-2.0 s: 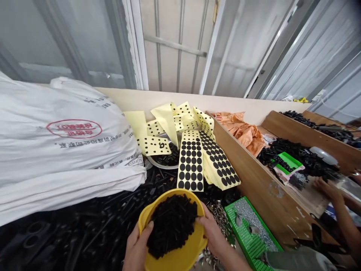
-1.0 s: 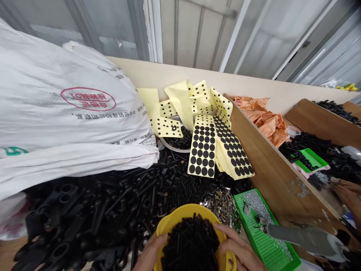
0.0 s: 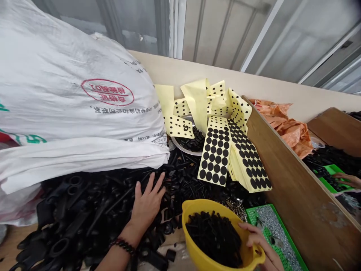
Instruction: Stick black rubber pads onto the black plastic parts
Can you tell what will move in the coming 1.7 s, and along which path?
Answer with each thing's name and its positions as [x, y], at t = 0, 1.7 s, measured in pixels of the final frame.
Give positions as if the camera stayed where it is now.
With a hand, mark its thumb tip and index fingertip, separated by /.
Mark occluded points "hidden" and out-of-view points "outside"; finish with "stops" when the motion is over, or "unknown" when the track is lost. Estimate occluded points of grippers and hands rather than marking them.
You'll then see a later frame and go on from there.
yellow plastic colander: [220, 237] [210, 199]
left hand: [156, 195]/[168, 188] [185, 213]/[184, 198]
right hand: [253, 243]/[248, 248] [229, 215]/[222, 215]

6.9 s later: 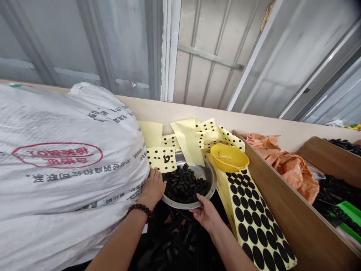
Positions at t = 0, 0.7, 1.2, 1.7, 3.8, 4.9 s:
stainless steel bowl: [186, 181] [194, 209] outside outside hidden hidden
batch of black plastic caps: [184, 186] [191, 214] outside outside hidden hidden
bunch of used yellow dotted backing sheets: [183, 142] [186, 145] [180, 154] stops
left hand: [165, 180]/[162, 176] [168, 177]/[166, 169] [149, 249]/[150, 235] outside [181, 220]/[179, 208] outside
right hand: [197, 194]/[196, 198] [221, 228]/[226, 228] outside outside unknown

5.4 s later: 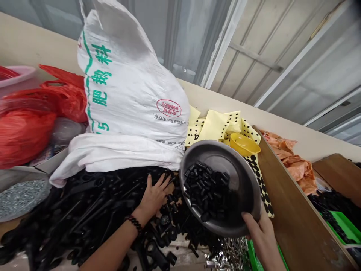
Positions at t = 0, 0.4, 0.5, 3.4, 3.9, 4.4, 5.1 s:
batch of black plastic caps: [206, 192] [200, 196] [200, 197] hidden hidden hidden hidden
bunch of used yellow dotted backing sheets: [211, 128] [211, 128] [211, 128] [207, 129] [211, 130] [218, 121] [213, 126]
right hand: [245, 211]/[246, 194] [242, 211]/[244, 191] [242, 211]/[244, 190] [183, 140]/[184, 135] [206, 138]/[205, 134] [206, 128]/[205, 128] [203, 141]/[203, 141]

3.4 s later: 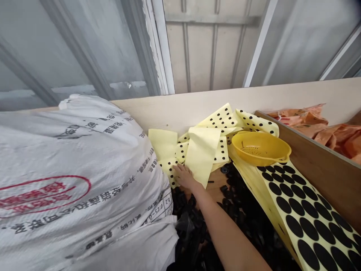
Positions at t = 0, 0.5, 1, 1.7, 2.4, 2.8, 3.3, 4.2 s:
bunch of used yellow dotted backing sheets: [195, 151] [201, 154] [196, 142] [196, 146] [197, 148] [198, 148] [194, 150] [193, 153]
right hand: [172, 177]/[172, 167] [200, 162]/[198, 156] [192, 150]/[192, 149] [200, 164]/[200, 162] [212, 209]/[207, 207] [209, 173]/[207, 160] [205, 155]/[202, 146] [204, 150]/[202, 147]

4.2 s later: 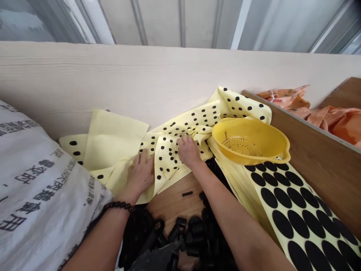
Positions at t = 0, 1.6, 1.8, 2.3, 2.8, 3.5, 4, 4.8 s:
bunch of used yellow dotted backing sheets: [158, 154] [152, 162] [154, 160] [157, 157] [157, 164] [158, 158] [158, 160] [159, 153]
curled yellow dotted backing sheet: [244, 106] [244, 106] [244, 106] [234, 102] [17, 46] [137, 156] [140, 158] [137, 154]
left hand: [151, 169]/[154, 156] [157, 153]/[148, 147] [168, 169]/[168, 160] [165, 169]/[168, 160] [168, 175]/[166, 163] [150, 160]/[146, 154] [148, 161]/[146, 160] [154, 178]/[156, 169]
right hand: [178, 146]/[176, 142] [175, 151]/[173, 146] [172, 152]/[171, 145] [247, 94]/[249, 95] [145, 134]/[129, 142] [182, 155]/[179, 148] [176, 156]/[172, 155] [139, 210]/[132, 205]

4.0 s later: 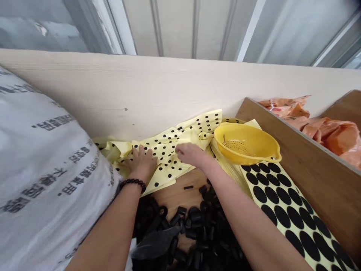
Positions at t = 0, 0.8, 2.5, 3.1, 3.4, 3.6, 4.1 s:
curled yellow dotted backing sheet: [148, 153] [145, 149] [140, 153] [144, 157] [146, 156] stops
left hand: [155, 156]/[152, 155] [159, 171]/[160, 163] [155, 183]/[159, 173] [156, 186]/[161, 169] [156, 186]/[159, 167] [156, 186]/[154, 170] [157, 183]/[155, 172]
right hand: [180, 154]/[176, 152] [145, 197]/[139, 193] [171, 154]/[165, 141] [191, 155]/[192, 149] [194, 155]/[195, 152] [196, 150]/[197, 146] [198, 154]/[200, 150]

